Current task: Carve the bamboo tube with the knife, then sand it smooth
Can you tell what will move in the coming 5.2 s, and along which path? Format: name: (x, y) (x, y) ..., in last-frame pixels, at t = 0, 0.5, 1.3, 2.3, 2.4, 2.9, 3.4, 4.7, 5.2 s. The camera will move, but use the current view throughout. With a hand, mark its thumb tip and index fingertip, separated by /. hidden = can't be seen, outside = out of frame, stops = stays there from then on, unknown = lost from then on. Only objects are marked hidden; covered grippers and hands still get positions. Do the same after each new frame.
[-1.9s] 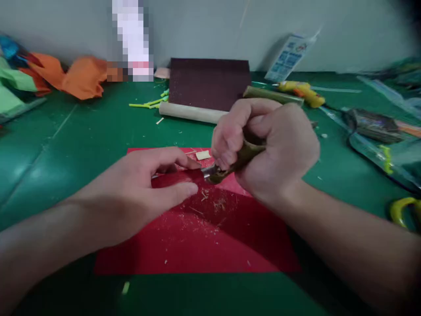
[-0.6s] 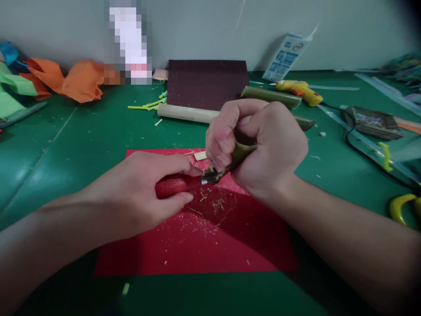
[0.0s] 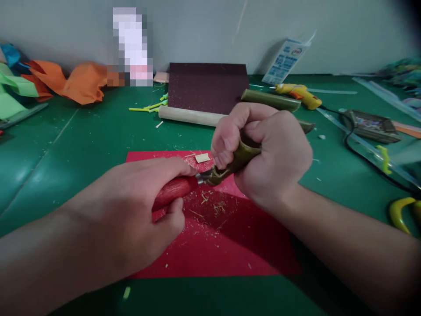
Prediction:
red-handled carving knife: (178, 189) (194, 185) (201, 190) (198, 188) (196, 189) (205, 181) (193, 182) (201, 184) (198, 184)
green bamboo tube with a cut window: (236, 159) (237, 159) (233, 156) (233, 153) (234, 152) (229, 153) (231, 154) (231, 154) (226, 154)
left hand: (178, 195)/(198, 169) (178, 200)/(190, 175) (194, 206)/(203, 169) (194, 200)/(200, 166) (193, 201)/(198, 167) (197, 194)/(204, 159) (189, 194)/(202, 164) (192, 194)/(205, 175) (194, 192)/(205, 174)
right hand: (237, 125)/(239, 148) (238, 128)/(239, 144) (236, 130)/(236, 136) (242, 118)/(237, 134) (238, 118)/(239, 137) (233, 104)/(236, 138) (238, 94)/(234, 135) (230, 102)/(234, 139) (227, 101)/(233, 134)

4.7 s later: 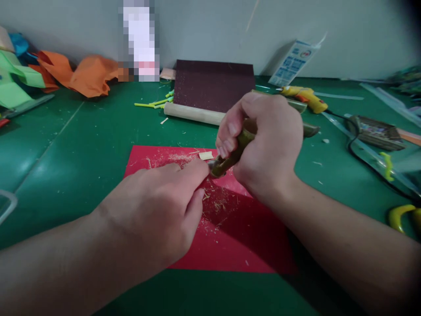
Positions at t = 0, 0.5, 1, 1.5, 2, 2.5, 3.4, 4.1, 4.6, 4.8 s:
red-handled carving knife: (204, 181) (200, 181) (202, 178) (201, 177) (203, 177) (208, 177) (187, 176) (177, 162) (166, 138) (164, 133)
green bamboo tube with a cut window: (236, 152) (231, 152) (231, 153) (235, 150) (233, 151) (235, 151) (243, 145) (243, 168) (233, 152) (226, 158)
left hand: (195, 190)/(208, 172) (196, 188)/(207, 172) (200, 183)/(213, 169) (198, 187)/(211, 168) (202, 183)/(215, 167) (202, 183)/(214, 169) (196, 186)/(212, 154) (186, 169)/(188, 149) unknown
right hand: (237, 101)/(240, 137) (235, 99)/(239, 132) (238, 96)/(241, 133) (238, 102)/(240, 135) (238, 101)/(241, 135) (238, 102)/(239, 133) (263, 89)/(266, 129) (285, 50)/(271, 124) (298, 65)/(281, 113) (281, 71)/(277, 116)

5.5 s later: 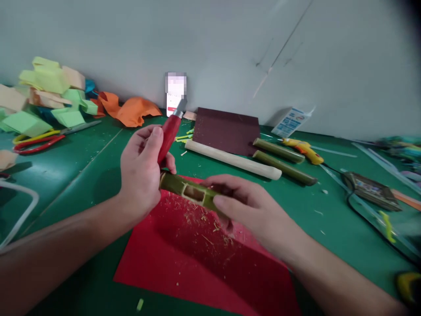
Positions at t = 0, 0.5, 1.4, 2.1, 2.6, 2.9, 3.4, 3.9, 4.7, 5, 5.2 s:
red-handled carving knife: (170, 133) (201, 180) (217, 207) (219, 211) (220, 209) (222, 209) (222, 204) (220, 205) (220, 211) stops
green bamboo tube with a cut window: (196, 193) (245, 190) (264, 181) (254, 189) (255, 190) (257, 190) (261, 183) (258, 187) (263, 185) (268, 185) (263, 188)
left hand: (161, 131)/(165, 134) (203, 187)/(206, 170) (221, 217)/(229, 196) (218, 215)/(231, 201) (221, 214)/(231, 199) (223, 214)/(232, 202) (224, 213)/(231, 197) (224, 211)/(230, 196) (223, 218)/(232, 202) stops
right hand: (212, 195)/(203, 187) (246, 200)/(236, 188) (240, 198)/(252, 178) (239, 192)/(242, 187) (241, 189)/(243, 195) (240, 191)/(242, 198) (236, 200)/(245, 180) (236, 198)/(240, 195) (235, 205)/(245, 186) (238, 200)/(250, 185) (238, 197)/(244, 194)

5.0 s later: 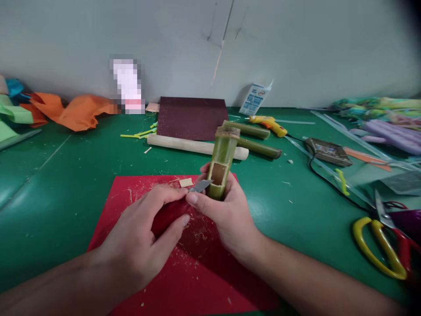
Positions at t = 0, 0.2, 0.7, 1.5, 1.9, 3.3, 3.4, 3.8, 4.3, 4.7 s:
green bamboo tube with a cut window: (220, 168) (216, 172) (212, 181) (221, 167) (214, 170) (222, 166) (224, 165) (216, 167) (210, 176) (209, 181)
right hand: (188, 193)/(206, 172) (189, 189)/(201, 183) (190, 188)/(195, 199) (190, 193)/(204, 177) (190, 189)/(202, 180) (194, 180)/(206, 176) (193, 183)/(207, 176) (190, 189)/(202, 177) (188, 185)/(198, 196) (189, 182)/(200, 204)

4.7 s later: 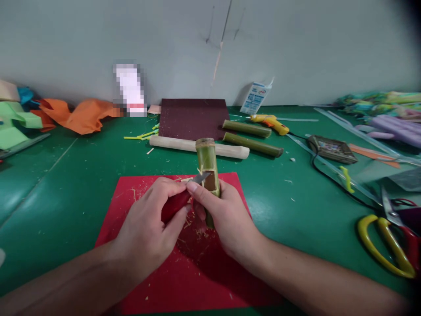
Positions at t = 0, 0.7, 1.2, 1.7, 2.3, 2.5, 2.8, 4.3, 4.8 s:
red-handled carving knife: (178, 201) (179, 196) (164, 186) (166, 187) (167, 189) (165, 190) (163, 190) (176, 188) (175, 194)
green bamboo tube with a cut window: (209, 179) (214, 174) (212, 170) (211, 171) (207, 174) stops
left hand: (183, 205)/(186, 191) (180, 203)/(184, 181) (161, 194)/(174, 173) (162, 196)/(177, 176) (165, 199)/(179, 182) (163, 196)/(179, 183) (162, 194)/(178, 182) (168, 202)/(176, 183) (173, 205)/(178, 186)
right hand: (190, 180)/(200, 202) (195, 179)/(202, 190) (192, 185)/(200, 181) (189, 189)/(197, 183) (184, 195)/(200, 192) (182, 204)/(197, 193) (183, 199)/(198, 194) (184, 193)/(197, 190) (184, 193)/(197, 188)

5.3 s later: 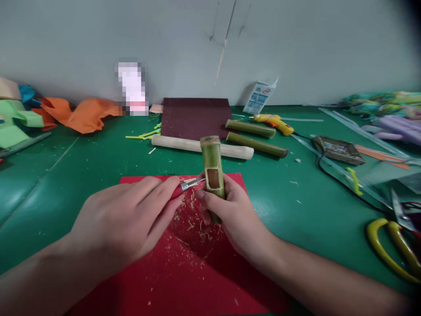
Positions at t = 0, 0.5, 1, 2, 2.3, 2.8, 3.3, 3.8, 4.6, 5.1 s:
red-handled carving knife: (176, 190) (153, 178) (159, 175) (174, 194) (175, 197) (176, 198) (176, 202) (181, 203) (186, 203) (187, 201)
green bamboo tube with a cut window: (213, 176) (210, 180) (216, 176) (218, 163) (223, 163) (229, 162) (229, 164) (231, 165) (221, 173) (226, 170)
left hand: (174, 204)/(179, 184) (175, 188)/(170, 172) (185, 191)/(173, 176) (175, 203)/(185, 174) (177, 205)/(187, 173) (177, 207)/(187, 173) (180, 211)/(191, 182) (186, 211)/(194, 182) (188, 212)/(197, 180) (191, 210)/(198, 178)
right hand: (197, 189)/(202, 186) (211, 185)/(199, 182) (222, 183)/(205, 170) (221, 175)/(210, 161) (211, 187)/(213, 162) (199, 194)/(213, 170) (207, 188)/(212, 164) (200, 190)/(213, 171) (201, 184)/(206, 183) (202, 182)/(210, 171)

